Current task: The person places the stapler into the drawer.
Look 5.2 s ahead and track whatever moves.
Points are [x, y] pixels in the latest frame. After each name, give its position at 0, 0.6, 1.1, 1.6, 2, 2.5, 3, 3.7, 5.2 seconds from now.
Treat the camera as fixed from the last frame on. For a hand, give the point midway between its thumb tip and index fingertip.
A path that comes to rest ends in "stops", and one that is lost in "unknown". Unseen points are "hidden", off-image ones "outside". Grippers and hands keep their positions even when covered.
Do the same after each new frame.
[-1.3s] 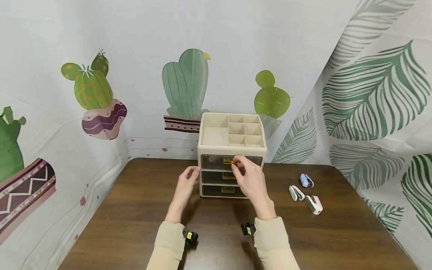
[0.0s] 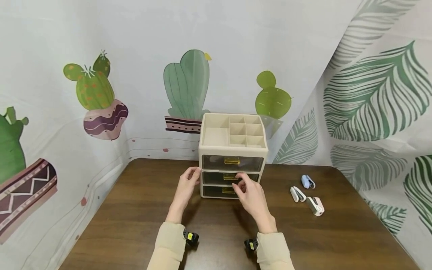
smoky transparent drawer with gold handle: [227, 178] [227, 178] [227, 178] [228, 178] [227, 178] [228, 178] [231, 181] [232, 189] [233, 201]
right hand: [234, 181] [232, 179] [234, 181] [233, 181] [234, 183] [236, 181] [239, 187] [238, 200] [240, 215]

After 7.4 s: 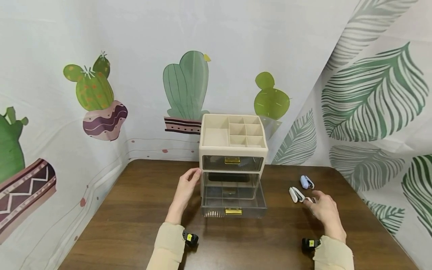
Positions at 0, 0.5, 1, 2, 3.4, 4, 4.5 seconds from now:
pink and white mini stapler: [311, 202] [314, 204] [315, 204] [318, 191] [273, 179] [231, 183] [218, 185]
right hand: [311, 197] [316, 202] [318, 206] [322, 193] [275, 181] [232, 185] [219, 187]

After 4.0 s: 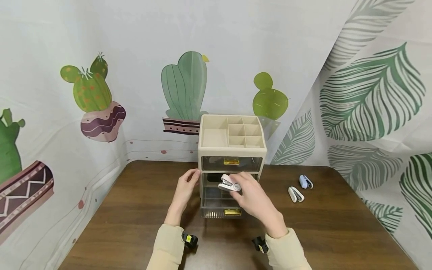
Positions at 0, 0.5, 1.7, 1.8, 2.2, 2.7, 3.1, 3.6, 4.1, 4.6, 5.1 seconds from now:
pink and white mini stapler: [229, 184] [217, 186] [213, 189] stops
right hand: [231, 186] [218, 188] [212, 191] [212, 189] [217, 188] [245, 185] [276, 176] [298, 178] [302, 189] [298, 199] [298, 201]

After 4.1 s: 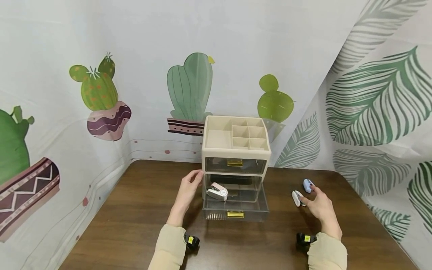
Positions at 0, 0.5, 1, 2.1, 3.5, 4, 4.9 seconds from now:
white and grey mini stapler: [298, 198] [300, 198] [299, 198] [298, 187] [263, 187] [244, 188] [233, 189]
right hand: [307, 193] [302, 203] [301, 205] [301, 192] [268, 191] [248, 192] [237, 195]

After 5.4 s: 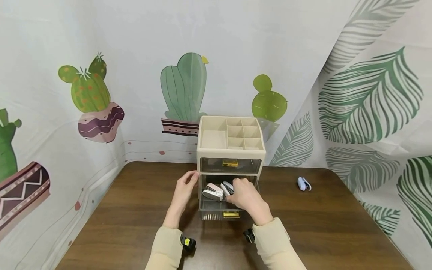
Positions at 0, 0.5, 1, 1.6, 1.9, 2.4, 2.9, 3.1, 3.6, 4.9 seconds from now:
right hand: [231, 196] [229, 197] [232, 188] [257, 174] [277, 169] [292, 169] [295, 174] [295, 177] [300, 178] [304, 183]

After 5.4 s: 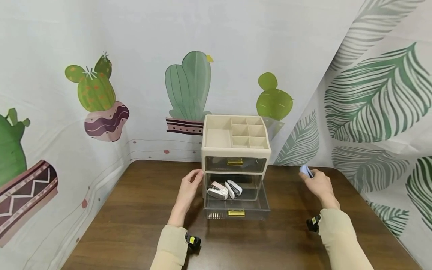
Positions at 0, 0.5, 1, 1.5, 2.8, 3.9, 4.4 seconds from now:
blue mini stapler: [306, 171] [308, 174] [306, 173] [285, 176] [247, 187] [245, 189] [246, 191]
right hand: [306, 173] [308, 175] [305, 174] [283, 177] [249, 192] [246, 190] [244, 195]

